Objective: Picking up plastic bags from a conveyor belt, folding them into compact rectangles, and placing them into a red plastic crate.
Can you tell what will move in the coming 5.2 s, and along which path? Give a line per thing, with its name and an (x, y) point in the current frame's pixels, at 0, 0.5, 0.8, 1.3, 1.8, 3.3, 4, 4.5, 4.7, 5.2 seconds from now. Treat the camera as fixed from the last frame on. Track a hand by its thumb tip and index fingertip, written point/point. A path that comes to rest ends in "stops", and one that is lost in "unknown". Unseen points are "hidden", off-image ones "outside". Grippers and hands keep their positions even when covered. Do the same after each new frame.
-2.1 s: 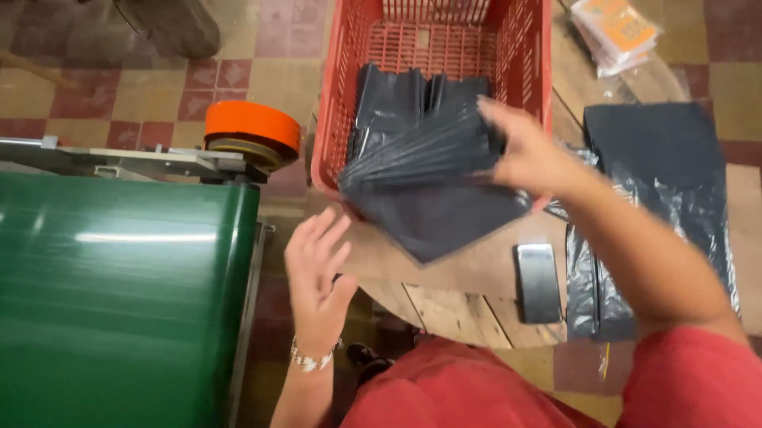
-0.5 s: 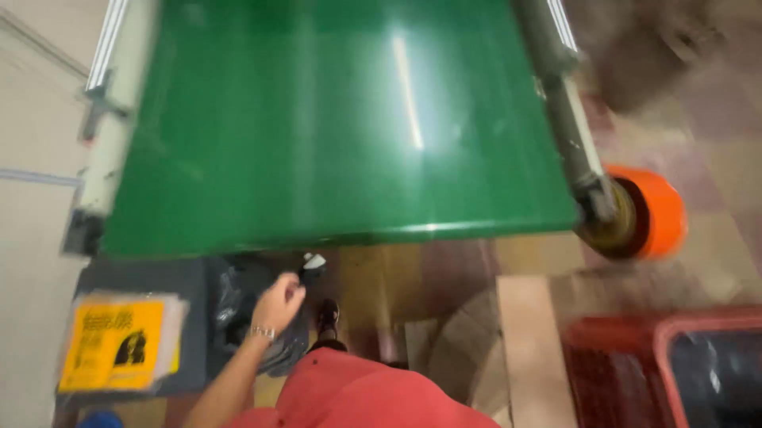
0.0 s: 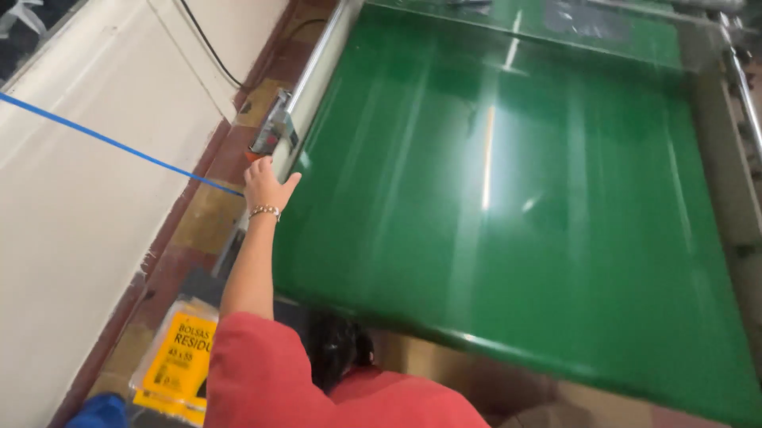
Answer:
left hand: (298, 176)/(270, 160) (299, 138)/(276, 124) (297, 139)/(270, 122) (296, 139)/(273, 128) (293, 140)/(274, 137) stops

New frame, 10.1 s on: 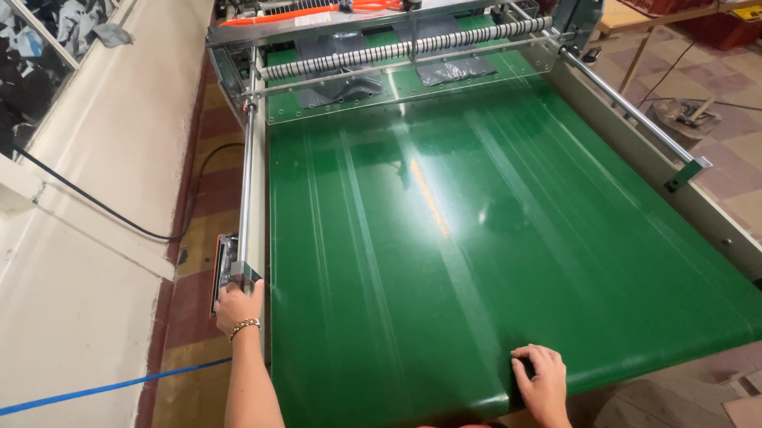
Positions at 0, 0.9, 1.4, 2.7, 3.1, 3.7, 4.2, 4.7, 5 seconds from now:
left hand: (260, 280)/(242, 294) (260, 280)/(242, 295) (259, 280)/(243, 298) (261, 280)/(244, 297) (261, 280)/(245, 298) (263, 278)/(241, 295) (320, 318)/(305, 318) (482, 331)/(470, 318) (550, 345)/(537, 320)
right hand: (516, 361)/(514, 358) (515, 362)/(513, 358) (515, 362)/(513, 358) (516, 362)/(513, 359) (516, 362)/(513, 359) (517, 362)/(515, 360) (555, 352)/(552, 348) (618, 338)/(619, 332) (651, 324)/(661, 313)

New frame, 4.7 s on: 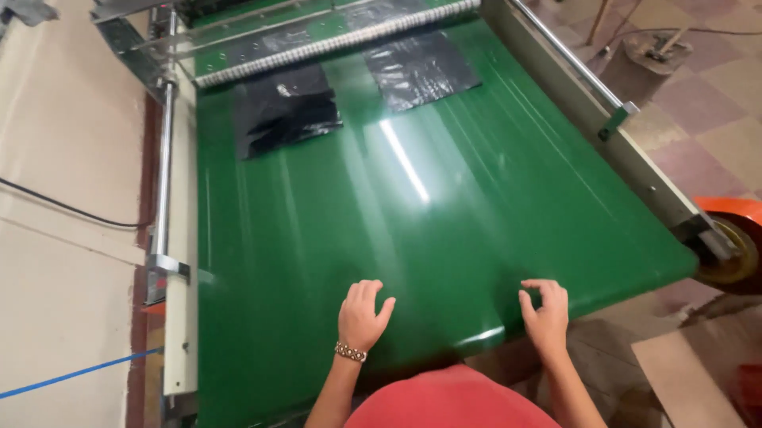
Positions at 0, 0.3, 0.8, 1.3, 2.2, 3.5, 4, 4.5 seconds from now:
stack of black plastic bags: (417, 62) (417, 62) (508, 193) (516, 192) (514, 203) (472, 188) (482, 215) (495, 216)
left hand: (391, 298)/(380, 286) (456, 305)/(446, 282) (515, 340)/(531, 299) (511, 299)/(512, 310) (501, 314)/(493, 306) (426, 178)/(445, 184) (405, 222)/(406, 220) (490, 238)/(465, 208)
right hand: (524, 292)/(525, 286) (558, 276)/(567, 265) (582, 254)/(612, 241) (586, 267)/(623, 261) (608, 254)/(601, 238) (492, 151)/(495, 141) (546, 224)/(537, 216) (477, 229)/(482, 194)

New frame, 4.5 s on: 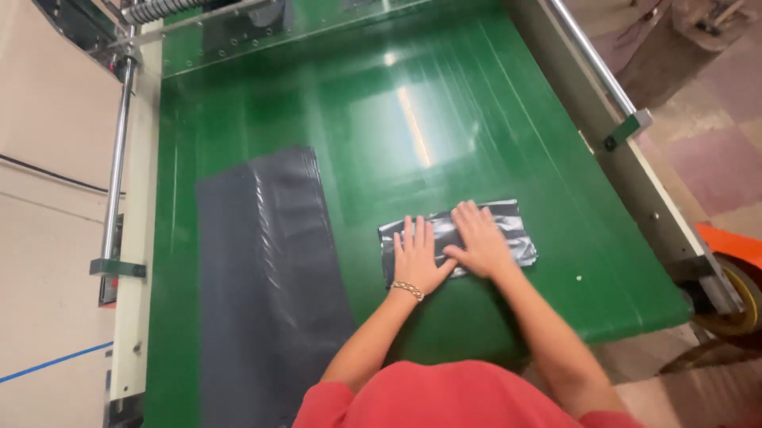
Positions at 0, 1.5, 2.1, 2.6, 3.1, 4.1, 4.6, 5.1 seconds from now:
stack of black plastic bags: (457, 241) (484, 255) stops
stack of black plastic bags: (272, 297) (272, 297) (253, 281) (246, 271) (257, 233) (275, 216) (259, 239) (263, 243)
left hand: (452, 263)/(430, 225) (376, 311)/(357, 282) (292, 391)/(275, 345) (266, 385)/(263, 336) (144, 245)/(207, 254) (275, 243)/(264, 221) (169, 224)/(215, 217) (234, 237)/(210, 219)
right hand: (442, 249)/(452, 209) (451, 321)/(454, 296) (342, 412)/(306, 363) (322, 397)/(327, 366) (286, 213)/(298, 215) (303, 169)/(312, 155) (291, 220)/(276, 213) (272, 244)/(265, 228)

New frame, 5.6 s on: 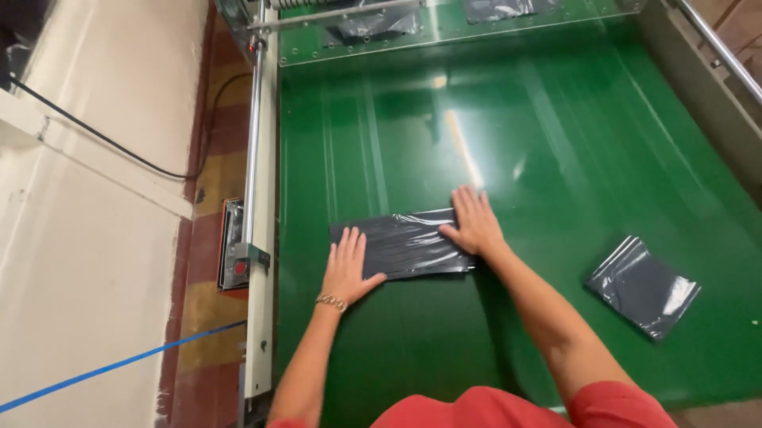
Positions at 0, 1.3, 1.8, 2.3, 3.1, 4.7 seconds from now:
stack of black plastic bags: (643, 288) (643, 288) (643, 288) (653, 282) outside hidden
stack of black plastic bags: (405, 245) (445, 269) (602, 291) (657, 285) outside hidden
left hand: (386, 272)/(364, 234) (421, 256)/(409, 253) (578, 275)/(564, 266) (637, 261)/(618, 256) outside (529, 419)/(525, 418)
right hand: (435, 229)/(449, 191) (458, 273)/(454, 273) (613, 302)/(641, 280) (680, 299)/(724, 280) outside (664, 385)/(676, 382)

